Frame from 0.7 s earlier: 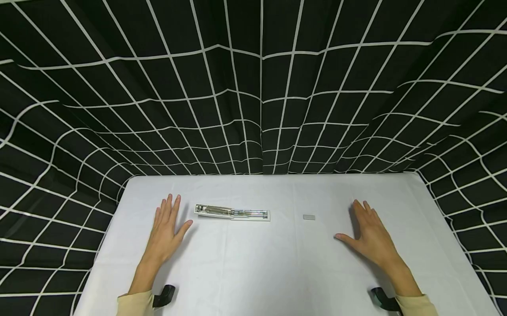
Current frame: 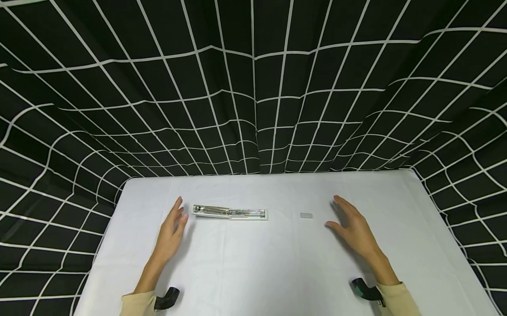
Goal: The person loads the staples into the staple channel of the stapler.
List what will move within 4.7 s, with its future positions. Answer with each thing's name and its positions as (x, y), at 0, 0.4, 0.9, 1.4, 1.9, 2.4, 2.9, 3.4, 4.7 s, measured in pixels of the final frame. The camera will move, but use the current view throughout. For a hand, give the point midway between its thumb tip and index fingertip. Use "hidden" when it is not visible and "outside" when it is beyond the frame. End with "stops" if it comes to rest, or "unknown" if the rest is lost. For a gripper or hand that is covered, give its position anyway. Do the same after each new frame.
small grey strip of staples: (307, 215) (307, 215) (307, 215) (307, 215) (306, 214) (302, 212) (298, 211) (292, 207) (260, 211)
right hand: (336, 210) (329, 213) (321, 213) (315, 213) (314, 212) (311, 210) (307, 209) (301, 205) (267, 209)

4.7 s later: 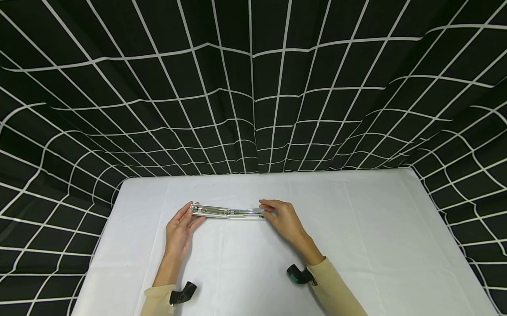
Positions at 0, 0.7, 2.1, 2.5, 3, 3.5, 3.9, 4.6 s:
left hand: (195, 207) (196, 207) (196, 206) (196, 206) (197, 207) (200, 205) (206, 202) (213, 202)

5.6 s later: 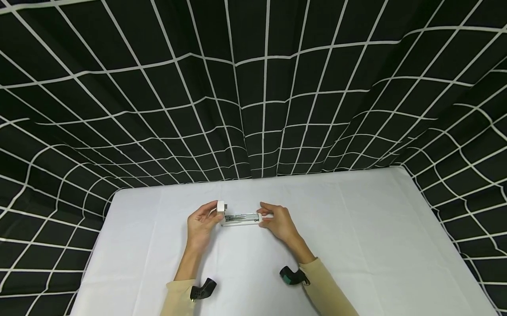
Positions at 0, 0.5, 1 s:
left hand: (226, 210) (237, 210) (253, 213)

